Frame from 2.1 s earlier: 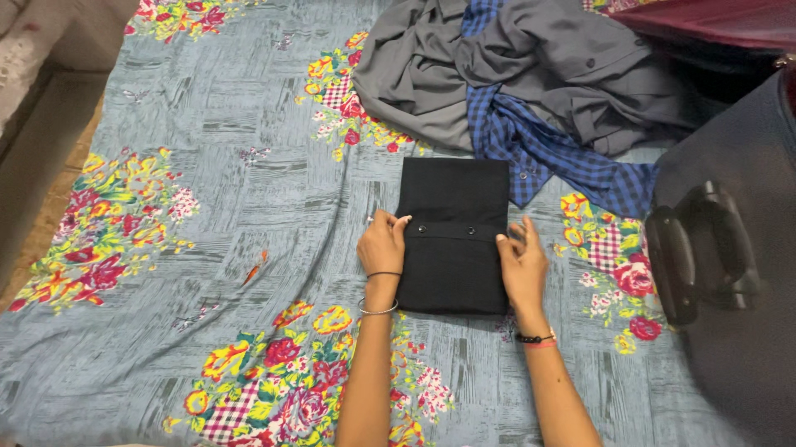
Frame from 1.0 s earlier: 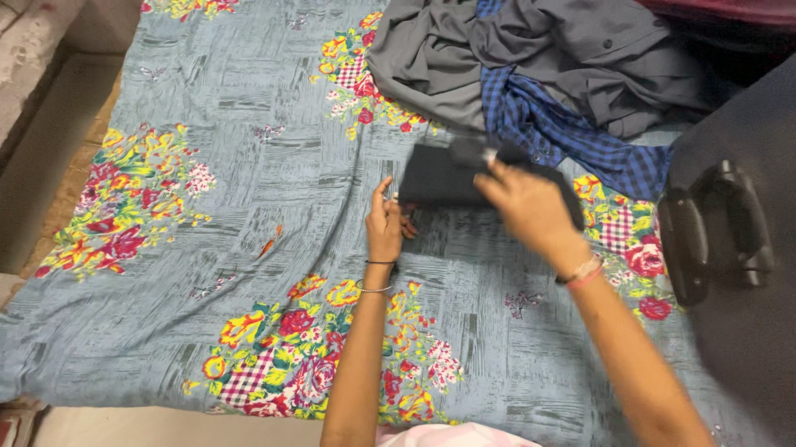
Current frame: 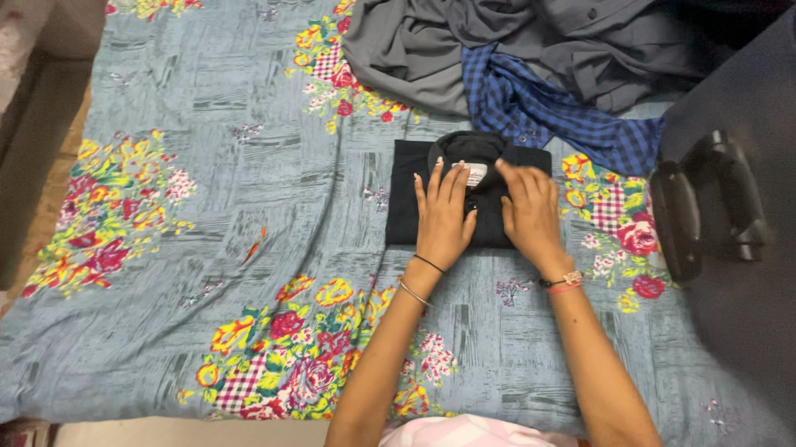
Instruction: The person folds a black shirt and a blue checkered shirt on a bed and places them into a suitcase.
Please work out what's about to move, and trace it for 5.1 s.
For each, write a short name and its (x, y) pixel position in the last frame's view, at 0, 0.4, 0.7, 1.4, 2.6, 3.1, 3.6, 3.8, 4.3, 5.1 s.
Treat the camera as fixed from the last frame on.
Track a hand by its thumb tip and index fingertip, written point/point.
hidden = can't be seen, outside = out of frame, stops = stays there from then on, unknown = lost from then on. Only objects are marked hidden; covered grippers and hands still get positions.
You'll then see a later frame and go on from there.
black collared shirt: (473, 196) (470, 195) (467, 196) (478, 198) outside outside outside outside outside hidden
left hand: (474, 212)/(470, 174) (453, 212)/(453, 194) (404, 203)/(384, 189) (409, 177)/(403, 180) outside outside outside outside (661, 140)/(701, 45) (503, 69)/(471, 27)
right hand: (507, 200)/(501, 170) (532, 199)/(544, 180) (547, 204)/(565, 187) (541, 183)/(539, 190) outside outside outside outside (674, 114)/(681, 70) (508, 26)/outside

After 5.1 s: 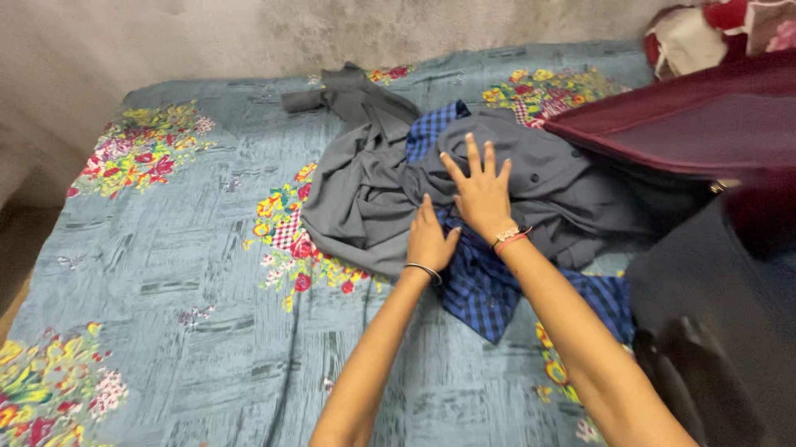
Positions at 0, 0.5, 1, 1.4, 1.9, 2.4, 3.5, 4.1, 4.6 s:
blue checkered shirt: (479, 279) (465, 254) (473, 257) (462, 277) (471, 396) (394, 406) (364, 438) (411, 436) (434, 376)
dark gray shirt: (547, 180) (522, 171) (551, 174) stops
left hand: (459, 230)/(422, 194) (444, 234)/(426, 191) (449, 248)/(447, 236) (466, 333)/(456, 320) (433, 353)/(392, 312) (281, 390)/(267, 373) (269, 426)/(256, 423) (283, 377)/(273, 359) (279, 332)/(282, 311)
right hand: (457, 198)/(443, 154) (525, 137)/(520, 128) (478, 195)/(492, 189) (475, 297)/(465, 276) outside outside (422, 348)/(420, 342) outside (578, 402)/(569, 375)

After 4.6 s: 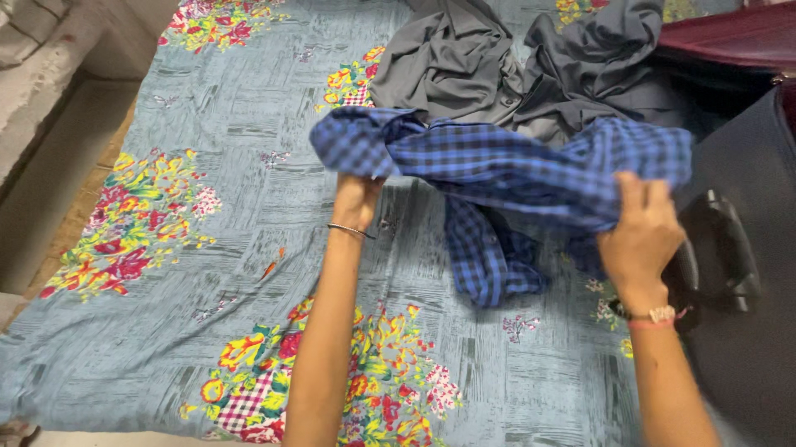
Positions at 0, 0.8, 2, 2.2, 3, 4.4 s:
blue checkered shirt: (504, 174) (500, 207) (482, 282) (466, 285) (461, 266) (455, 223)
left hand: (363, 157)/(364, 145) (369, 191)/(360, 184) (361, 245)/(352, 226) (351, 264)/(346, 222) (352, 215)/(349, 196) (343, 115)/(356, 111)
right hand: (612, 214)/(613, 186) (519, 266)/(535, 211) (615, 318)/(592, 272) (569, 306)/(561, 249) (549, 230)/(551, 220) (500, 117)/(518, 71)

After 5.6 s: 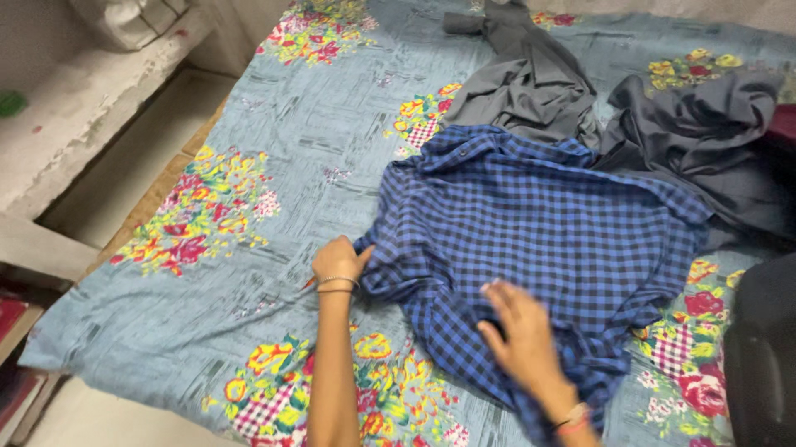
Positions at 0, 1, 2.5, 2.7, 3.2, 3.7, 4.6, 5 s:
blue checkered shirt: (522, 248) (506, 251) (482, 250) (480, 245) (483, 247) (488, 245) (490, 261) (488, 260)
left hand: (373, 248)/(343, 246) (397, 348)/(399, 301) (328, 277)/(324, 270) (425, 354)/(432, 321) (341, 290)/(330, 280) (421, 366)/(426, 328) (414, 339)/(406, 328) (518, 388)/(533, 372)
right hand: (482, 325)/(487, 288) (551, 402)/(543, 381) (532, 356)/(558, 317) (511, 354)/(526, 316) (560, 347)/(553, 332) (611, 352)/(603, 323) (698, 402)/(699, 377) (687, 387)/(699, 383)

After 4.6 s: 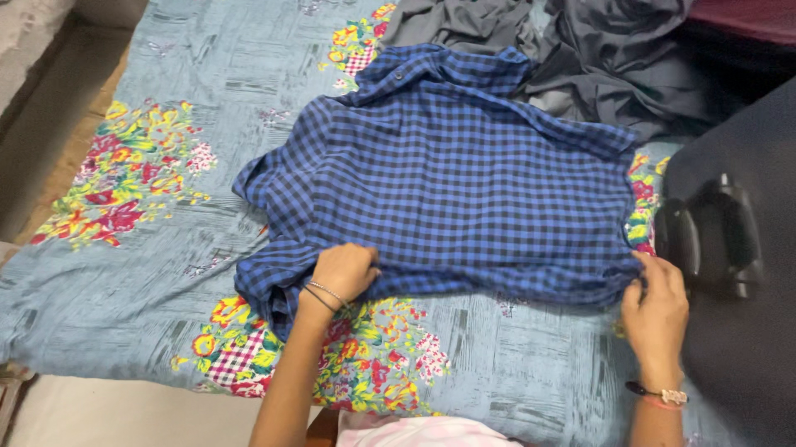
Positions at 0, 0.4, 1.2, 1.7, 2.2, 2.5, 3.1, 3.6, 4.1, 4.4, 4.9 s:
blue checkered shirt: (442, 186) (439, 185) (451, 200) (442, 198) (432, 185) (432, 172) (403, 169) (408, 158) (419, 171) (414, 169) (386, 152)
left hand: (378, 274)/(369, 265) (479, 296)/(490, 279) (518, 336)/(517, 318) (300, 240)/(284, 236) (257, 204)/(252, 219) (256, 176)/(252, 176) (265, 180)/(252, 163) (296, 213)/(278, 153) (287, 203)/(278, 172) (273, 187)/(266, 179) (228, 163)/(234, 170)
right hand: (635, 281)/(635, 259) (626, 271)/(636, 266) (617, 308)/(619, 287) (402, 318)/(389, 283) (345, 282)/(339, 271) (297, 197)/(291, 185) (277, 146)/(257, 132) (326, 170)/(324, 155) (337, 164)/(334, 150) (334, 149)/(324, 134) (244, 98)/(243, 76)

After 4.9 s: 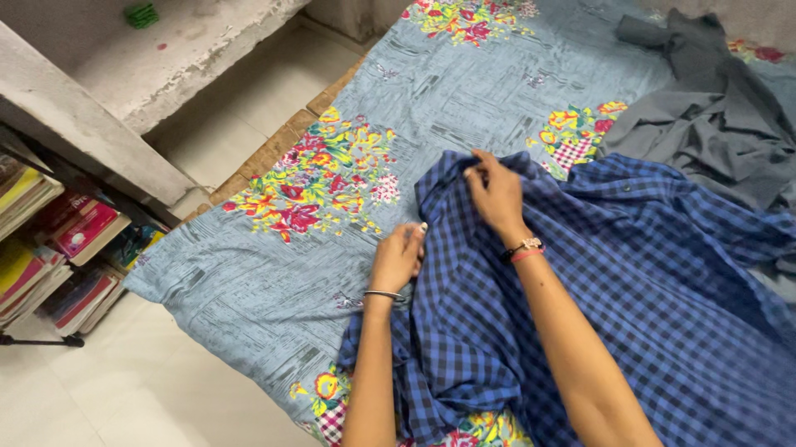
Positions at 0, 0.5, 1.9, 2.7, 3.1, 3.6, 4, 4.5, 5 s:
blue checkered shirt: (603, 304) (600, 316) (617, 362) (619, 387) (614, 376) (633, 370) (605, 330) (586, 300) (589, 301)
left hand: (423, 231)/(420, 235) (427, 259)/(416, 262) (406, 355)/(381, 344) outside outside (535, 278)/(533, 256) (488, 198)/(476, 170) (483, 187)/(479, 187) (532, 221)/(530, 200)
right hand: (467, 176)/(476, 154) (465, 257)/(470, 222) outside/(482, 424) outside outside outside/(676, 404) (642, 216)/(662, 187) (670, 144)/(688, 144) (619, 168)/(639, 141)

